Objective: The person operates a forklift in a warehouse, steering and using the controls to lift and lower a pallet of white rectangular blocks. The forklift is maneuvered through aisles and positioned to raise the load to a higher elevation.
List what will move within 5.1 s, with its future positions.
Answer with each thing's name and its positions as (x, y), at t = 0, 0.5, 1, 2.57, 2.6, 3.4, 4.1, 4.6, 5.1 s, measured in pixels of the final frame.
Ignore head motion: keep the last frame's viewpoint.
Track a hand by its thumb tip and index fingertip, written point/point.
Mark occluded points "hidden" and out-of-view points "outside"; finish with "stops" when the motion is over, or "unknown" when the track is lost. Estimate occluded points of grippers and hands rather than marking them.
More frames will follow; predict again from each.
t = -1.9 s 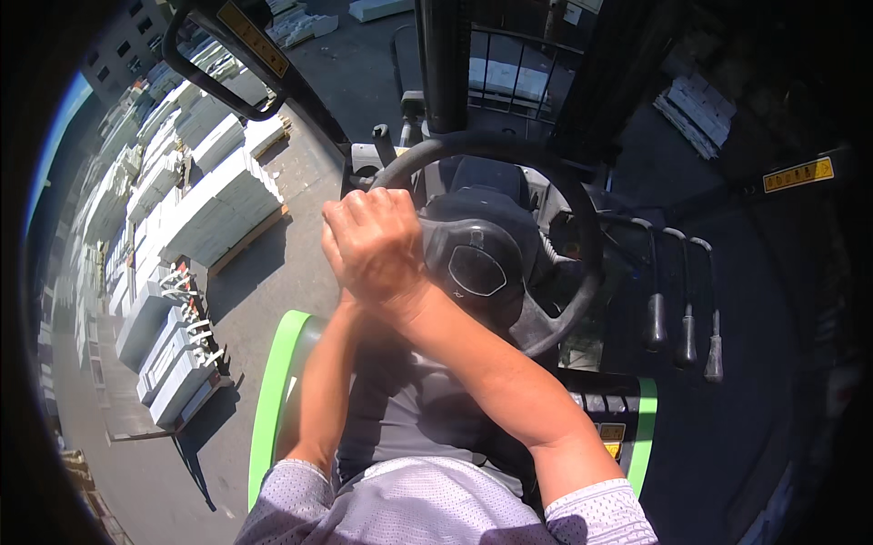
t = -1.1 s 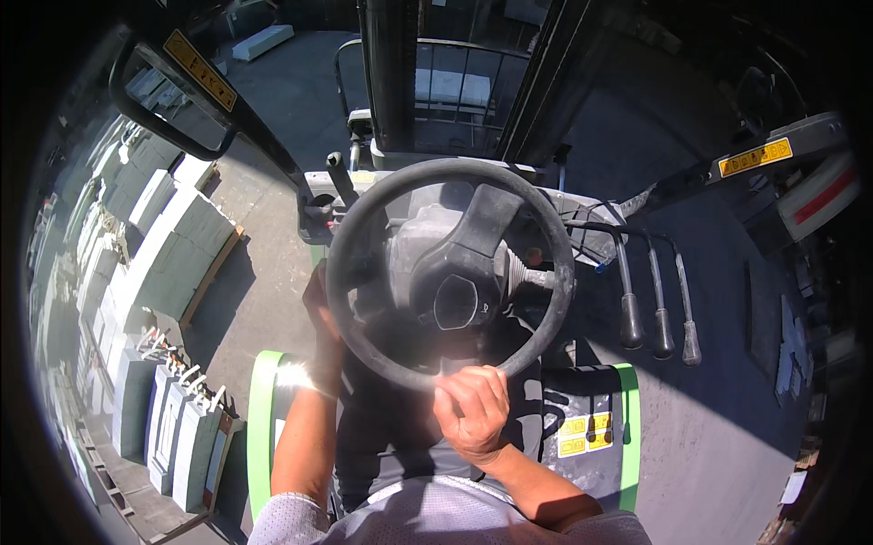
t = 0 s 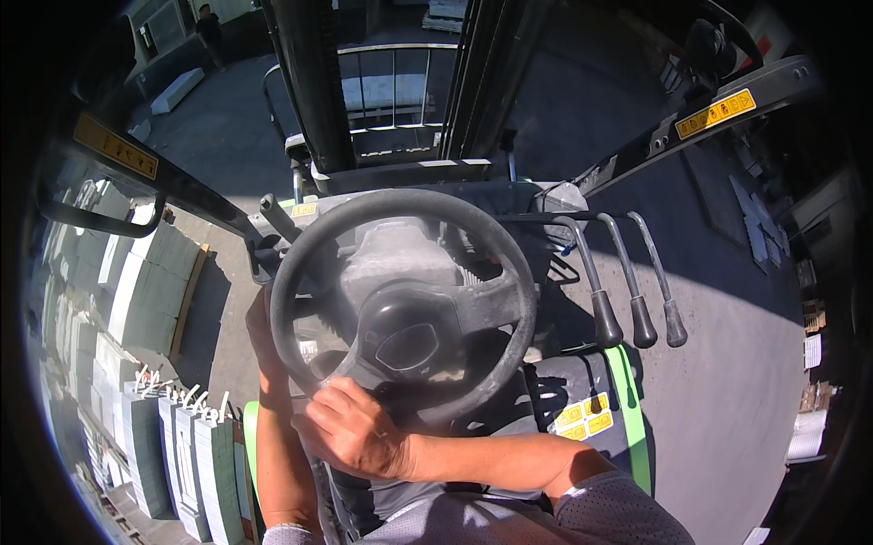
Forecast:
black steering wheel: (402, 309) (398, 309) (395, 303) (414, 218) (416, 215) (400, 214) (391, 210) stops
left hand: (284, 304)/(286, 296) (269, 283)/(283, 286) (266, 276)/(280, 279) (301, 178)/(307, 186) (302, 176)/(307, 185) (299, 163)/(306, 177) (303, 165)/(307, 167) stops
right hand: (309, 427)/(302, 414) (490, 330)/(491, 324) (335, 213)/(340, 214) (303, 255)/(296, 242) (303, 253)/(296, 239) (399, 263)/(399, 255) (390, 262)/(391, 252) (412, 252)/(412, 241) (473, 177)/(474, 171)

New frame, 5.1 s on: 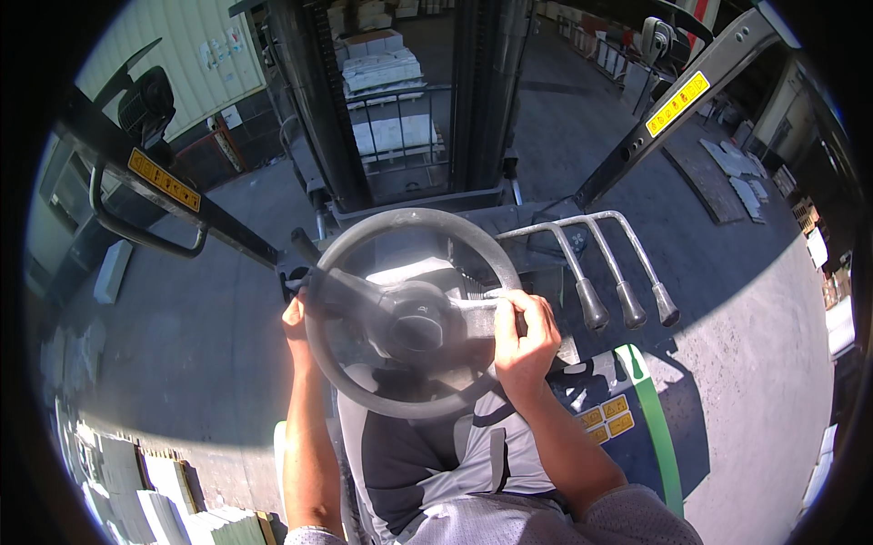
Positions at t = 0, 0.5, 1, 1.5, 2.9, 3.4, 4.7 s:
black-knobbed control lever: (592, 307) (592, 307) (592, 307) (592, 307) hidden (580, 352) (596, 303)
left hand: (308, 295)/(317, 293) (311, 295)/(318, 305) (301, 291)/(318, 303) (307, 291)/(317, 296) (320, 321)/(320, 317) (309, 313)/(320, 319) (317, 321)/(319, 322)
right hand: (506, 301)/(506, 294) (312, 368)/(313, 363) (469, 235)/(472, 228) (297, 294)/(297, 277) unknown

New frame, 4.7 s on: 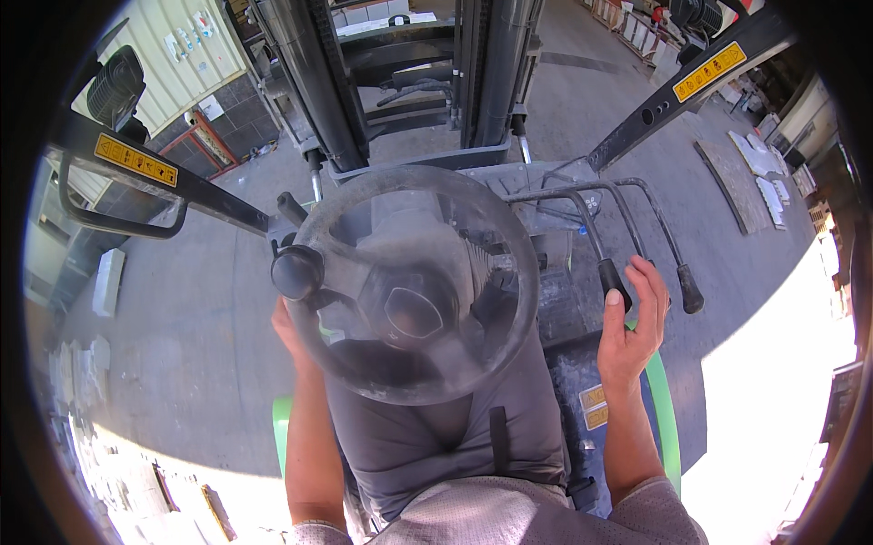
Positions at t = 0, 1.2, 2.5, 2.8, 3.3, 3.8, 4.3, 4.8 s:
black-knobbed control lever: (614, 286) (614, 286) (614, 286) (614, 286) (619, 260) (618, 229) (617, 226) (618, 249)
left hand: (300, 295)/(303, 296) (296, 268)/(300, 269) (295, 277)/(299, 270) (292, 267)/(305, 275) (284, 267)/(306, 277) (291, 266)/(308, 283) (291, 268)/(307, 279) (291, 269)/(305, 287)
right hand: (614, 294)/(627, 272) (299, 247)/(303, 234) (319, 390)/(310, 375) (473, 363)/(480, 342) (613, 250)/(617, 236) (619, 215)/(616, 206) (618, 218)/(617, 207) (616, 234)/(615, 224)

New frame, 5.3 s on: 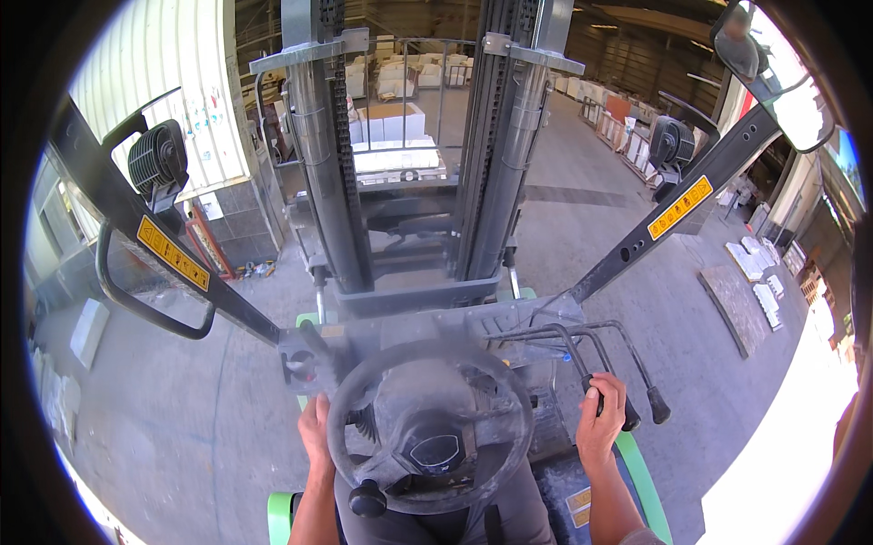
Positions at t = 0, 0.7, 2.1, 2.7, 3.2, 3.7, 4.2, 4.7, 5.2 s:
black-knobbed control lever: (595, 396) (592, 404) (592, 416) stops
left hand: (319, 395)/(328, 415) (317, 390)/(329, 408) (321, 396)/(332, 413) (319, 393)/(329, 413) (319, 398)/(329, 416) (331, 413)/(338, 428) (292, 501)/(288, 502) (297, 544)/(278, 538) (301, 544)/(281, 537)
right hand: (594, 389)/(593, 381) (594, 397)/(592, 389) (552, 425)/(556, 413) (428, 466)/(427, 451) (428, 465)/(428, 456) (434, 478)/(428, 472) (445, 465)/(447, 448) (430, 439)/(451, 424) (428, 438)/(449, 423)

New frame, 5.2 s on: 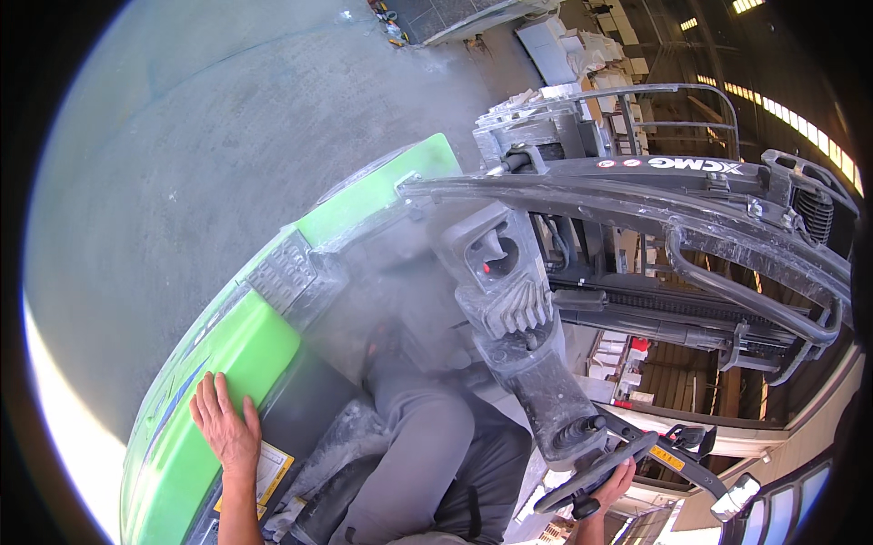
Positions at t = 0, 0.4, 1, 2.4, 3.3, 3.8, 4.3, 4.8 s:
black-knobbed control lever: (607, 487) (607, 487) (607, 487) (607, 487) (607, 487) (607, 487) (611, 487) (627, 477)
black-knobbed control lever: (599, 503) (599, 503) (599, 503) (582, 508) (577, 509) (631, 506) stops
left hand: (241, 403)/(216, 374) (239, 390)/(214, 364) (334, 359)/(308, 341) (630, 383)/(625, 389) (642, 390)/(621, 393) (640, 386)/(619, 396) (638, 386)/(616, 397) (644, 387)/(622, 401)
right hand: (629, 461)/(622, 454) (637, 458)/(638, 449) (628, 494)/(635, 491) (592, 503)/(582, 502) (582, 508)/(572, 505) (619, 509)/(625, 506) (625, 490)/(632, 487) (639, 477)/(644, 474)

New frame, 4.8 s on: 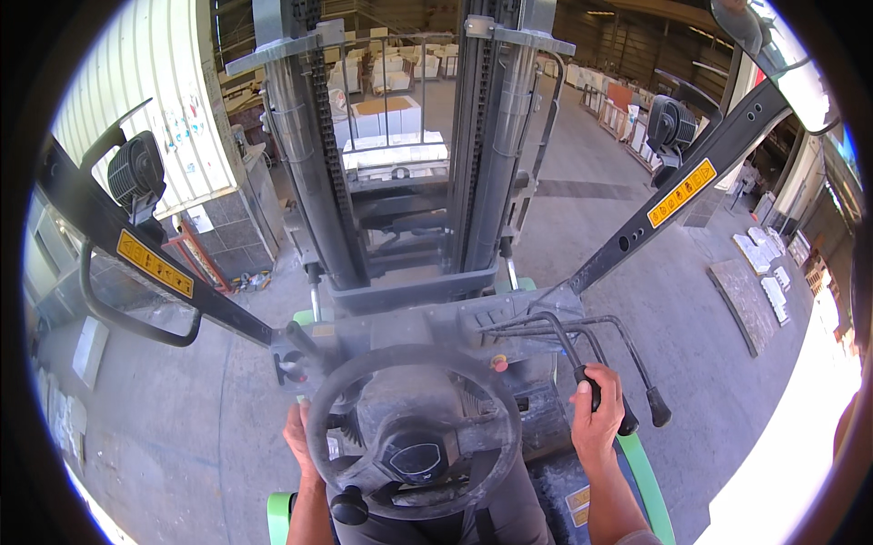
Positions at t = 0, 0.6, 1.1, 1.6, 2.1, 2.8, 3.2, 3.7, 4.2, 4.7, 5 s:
black-knobbed control lever: (588, 388) (585, 389) (581, 421) (573, 440) (582, 423) stops
left hand: (302, 402)/(310, 424) (303, 404)/(310, 423) (302, 404)/(310, 424) (302, 404)/(311, 423) (303, 402)/(312, 422) (301, 404)/(311, 423) (302, 404)/(312, 421) (302, 403)/(310, 424) (302, 402)/(307, 425) (299, 407)/(313, 423) (186, 373)/(178, 365)
right hand: (582, 384)/(588, 371) (581, 387)/(584, 375) (575, 419)/(582, 405) (571, 441)/(577, 425) (568, 433)/(582, 415) (418, 510)/(419, 492) (422, 506)/(422, 490) (429, 503)/(429, 489) (481, 447)/(484, 436) (501, 449)/(502, 437) (521, 500)/(525, 490)

